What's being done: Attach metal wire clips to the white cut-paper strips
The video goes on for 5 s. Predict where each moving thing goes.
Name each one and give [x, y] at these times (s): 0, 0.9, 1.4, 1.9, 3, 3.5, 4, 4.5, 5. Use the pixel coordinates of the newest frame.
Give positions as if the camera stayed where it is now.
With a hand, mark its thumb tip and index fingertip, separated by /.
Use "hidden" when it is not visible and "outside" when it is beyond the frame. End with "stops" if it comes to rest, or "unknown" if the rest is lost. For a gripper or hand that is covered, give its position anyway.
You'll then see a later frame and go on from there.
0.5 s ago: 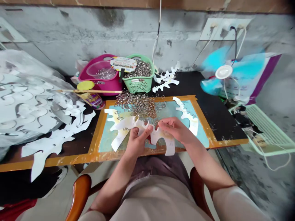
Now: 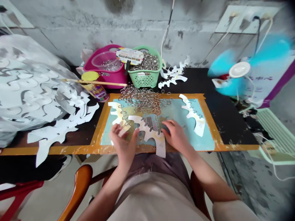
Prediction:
white cut-paper strip with wire clips: [150, 133] [150, 132] [149, 131] [148, 130] [155, 140] [163, 158] [176, 130] [176, 126] [177, 128]
left hand: [137, 129]/[125, 123] [155, 133]/[156, 134] [152, 130]/[149, 125] [152, 143]/[159, 133] [158, 133]/[156, 138] [158, 150]/[156, 156] [146, 121]/[153, 118] [170, 120]/[165, 122] [174, 124]/[172, 132]
right hand: [164, 129]/[161, 124] [163, 140]/[161, 131] [161, 143]/[155, 134] [161, 145]/[158, 139] [160, 138]/[163, 140] [171, 146]/[163, 150] [191, 130]/[186, 129] [199, 131]/[197, 128] [191, 129]/[188, 118]

